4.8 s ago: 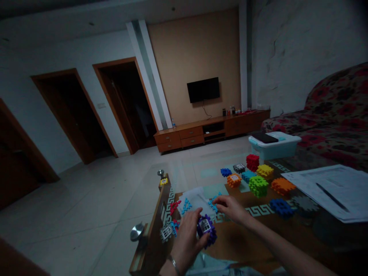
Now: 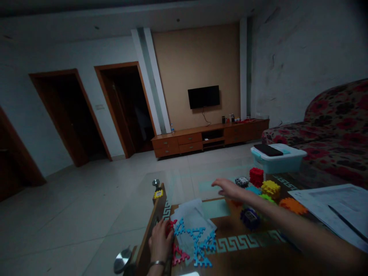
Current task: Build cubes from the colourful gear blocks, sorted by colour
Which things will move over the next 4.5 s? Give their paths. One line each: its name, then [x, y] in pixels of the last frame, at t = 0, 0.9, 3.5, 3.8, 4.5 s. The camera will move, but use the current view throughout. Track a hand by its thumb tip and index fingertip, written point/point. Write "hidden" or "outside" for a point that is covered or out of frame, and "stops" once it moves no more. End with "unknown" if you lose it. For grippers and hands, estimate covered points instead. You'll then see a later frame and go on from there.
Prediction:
light blue gear-block pieces: [197, 242] [197, 242] [230, 273] outside [226, 275]
right hand: [205, 194]/[205, 189] [210, 229]/[208, 229] [235, 255]/[229, 256] [219, 262]/[215, 269] [233, 252]/[225, 247]

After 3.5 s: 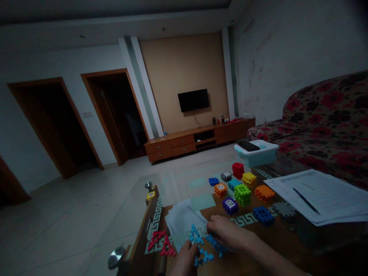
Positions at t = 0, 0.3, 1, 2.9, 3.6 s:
light blue gear-block pieces: [203, 245] [200, 249] [202, 248] [201, 255] [214, 245]
right hand: [214, 237]/[210, 239] [201, 245]/[199, 251] [214, 236]/[208, 233] unknown

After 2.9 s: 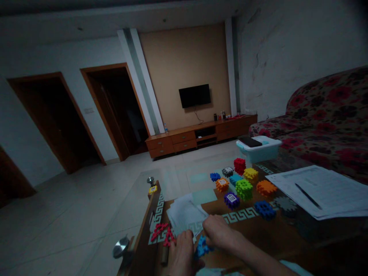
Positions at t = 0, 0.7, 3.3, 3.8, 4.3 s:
light blue gear-block pieces: [203, 246] [215, 236] [247, 216] stops
red gear-block pieces: [163, 234] [163, 234] [192, 242] [187, 250] [198, 236]
left hand: [199, 270]/[194, 242] [209, 246]/[209, 236] [188, 256]/[187, 227] [185, 255]/[187, 240] [192, 253]/[198, 232]

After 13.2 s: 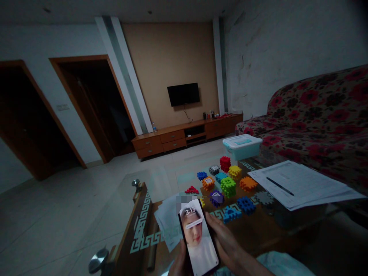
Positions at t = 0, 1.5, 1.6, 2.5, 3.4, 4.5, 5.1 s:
smartphone: [198, 238] [199, 237] [199, 237] [199, 236] [194, 235] [195, 235] [188, 229]
left hand: [184, 235]/[203, 226] [186, 238]/[204, 228] [185, 238]/[203, 227] [183, 239]/[207, 239] [184, 237]/[197, 229] [193, 255]/[195, 229] [177, 236]/[186, 229]
right hand: [206, 214]/[199, 214] [207, 212]/[197, 216] [206, 214]/[198, 216] [209, 209]/[196, 216] [199, 246]/[191, 222] [200, 243]/[191, 222] [199, 261]/[189, 223]

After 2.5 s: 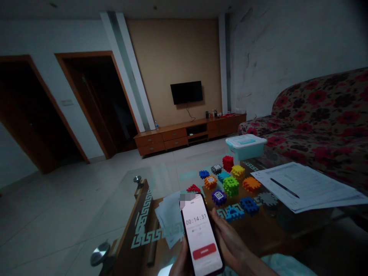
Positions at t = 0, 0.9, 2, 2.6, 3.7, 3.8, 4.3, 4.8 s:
smartphone: [201, 235] [196, 233] [197, 233] [190, 227] [191, 227] [191, 227] [193, 228] [193, 229]
left hand: [185, 237]/[209, 238] [186, 235]/[199, 227] [195, 253]/[197, 227] [178, 233]/[188, 226] [179, 233]/[185, 222] [179, 233]/[184, 223] [180, 234]/[188, 225] [180, 235]/[187, 226]
right hand: [212, 208]/[198, 215] [201, 245]/[193, 220] [202, 241]/[193, 220] [201, 260]/[190, 221] [198, 260]/[190, 218] [198, 259]/[190, 219] [197, 267]/[194, 218] [198, 263]/[194, 218]

